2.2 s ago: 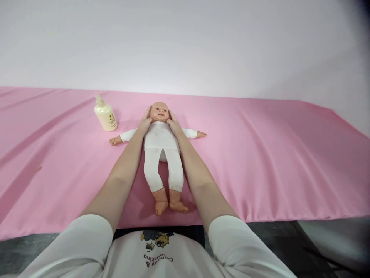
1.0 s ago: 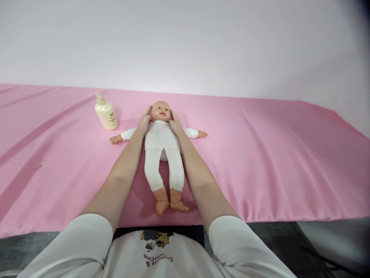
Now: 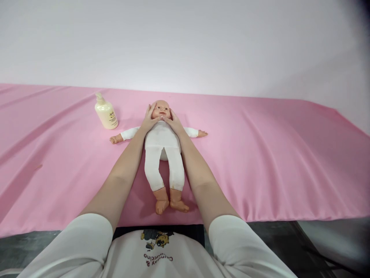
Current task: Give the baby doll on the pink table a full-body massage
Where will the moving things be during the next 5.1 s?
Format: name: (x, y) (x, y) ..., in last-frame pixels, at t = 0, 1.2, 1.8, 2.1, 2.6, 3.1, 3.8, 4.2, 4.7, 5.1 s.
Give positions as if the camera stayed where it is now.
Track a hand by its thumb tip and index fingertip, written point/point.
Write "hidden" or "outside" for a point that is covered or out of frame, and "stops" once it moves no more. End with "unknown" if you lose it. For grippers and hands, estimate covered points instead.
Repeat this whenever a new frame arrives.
left hand: (162, 118)/(156, 103) (152, 112)/(152, 105) (159, 111)/(154, 104) (159, 111)/(156, 103) (154, 109)/(151, 105) (122, 96)/(135, 94) (96, 92)/(101, 99) (94, 87)/(100, 100) (89, 84)/(99, 99) (91, 86)/(101, 100)
right hand: (162, 117)/(168, 107) (166, 117)/(167, 108) (165, 111)/(169, 108) (165, 111)/(169, 105) (164, 113)/(165, 106) (148, 132)/(147, 125) (147, 133)/(146, 127) unknown

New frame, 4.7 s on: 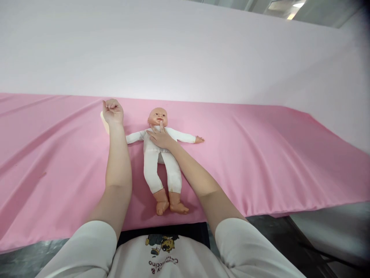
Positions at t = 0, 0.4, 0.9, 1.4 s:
left hand: (97, 94)/(105, 107) (98, 95)/(107, 108) (99, 100)/(104, 109) (101, 101)/(103, 108)

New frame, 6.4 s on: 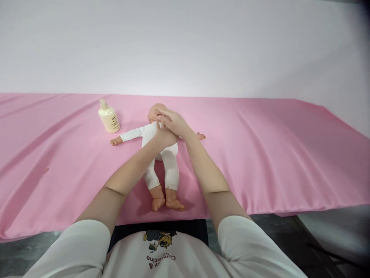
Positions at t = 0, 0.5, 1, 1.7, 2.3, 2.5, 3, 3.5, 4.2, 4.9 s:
right hand: (161, 115)/(156, 109) (152, 133)/(147, 130) (163, 131)/(158, 126) (158, 148)/(159, 137) (162, 136)/(172, 129) (162, 135)/(170, 127) (155, 143)/(149, 137) (156, 134)/(153, 128) (158, 136)/(168, 128) (155, 150)/(152, 146)

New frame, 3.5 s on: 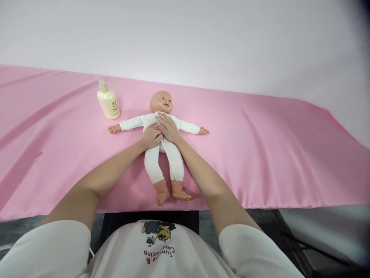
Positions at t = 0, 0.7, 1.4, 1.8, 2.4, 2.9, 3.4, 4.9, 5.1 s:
baby doll in white outfit: (161, 133) (160, 133) (161, 134) (160, 133) (160, 132) (161, 132) (157, 133) (162, 129) (169, 130)
left hand: (162, 134)/(167, 133) (158, 127)/(162, 123) (167, 131)/(173, 127) (162, 120)/(167, 118) (152, 123)/(149, 115) (137, 123)/(133, 114) (138, 127)/(132, 114) (148, 108)/(154, 117) (141, 109)/(148, 119)
right hand: (158, 124)/(155, 117) (159, 126)/(170, 119) (155, 140)/(153, 136) (155, 138)/(152, 138) (169, 127)/(171, 119) (179, 124)/(183, 120) (146, 138)/(142, 129) (172, 128)/(181, 130) (186, 120)/(187, 125)

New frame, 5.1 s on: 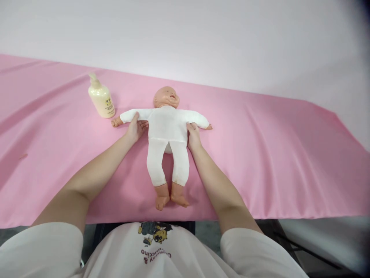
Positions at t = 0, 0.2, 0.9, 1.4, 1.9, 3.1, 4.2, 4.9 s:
baby doll in white outfit: (168, 132) (167, 134) (161, 137) stops
left hand: (138, 108)/(145, 118) (136, 112)/(141, 114) (139, 118)/(133, 103) (150, 119)/(139, 101) (143, 114)/(133, 100) (135, 111)/(118, 100) (141, 113)/(136, 100) (135, 111)/(131, 106)
right hand: (187, 122)/(188, 127) (199, 117)/(192, 120) (197, 121)/(220, 113) (188, 126)/(200, 111) (189, 124)/(206, 110) (192, 124)/(214, 113) (192, 123)/(205, 109) (192, 122)/(202, 111)

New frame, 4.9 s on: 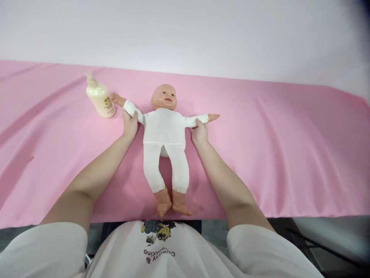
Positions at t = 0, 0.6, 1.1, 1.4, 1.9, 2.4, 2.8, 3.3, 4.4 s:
left hand: (135, 109)/(131, 104) (146, 121)/(153, 111) (136, 109)/(131, 106) (144, 117)/(148, 110) (142, 115)/(134, 104) (147, 118)/(143, 104) (146, 118)/(147, 105) (143, 118)/(143, 108) (146, 114)/(136, 103)
right hand: (195, 117)/(205, 104) (181, 125)/(177, 115) (195, 118)/(212, 110) (186, 121)/(186, 111) (189, 118)/(195, 110) (187, 120)/(194, 106) (186, 120)/(189, 108) (190, 118)/(190, 108) (186, 118)/(198, 104)

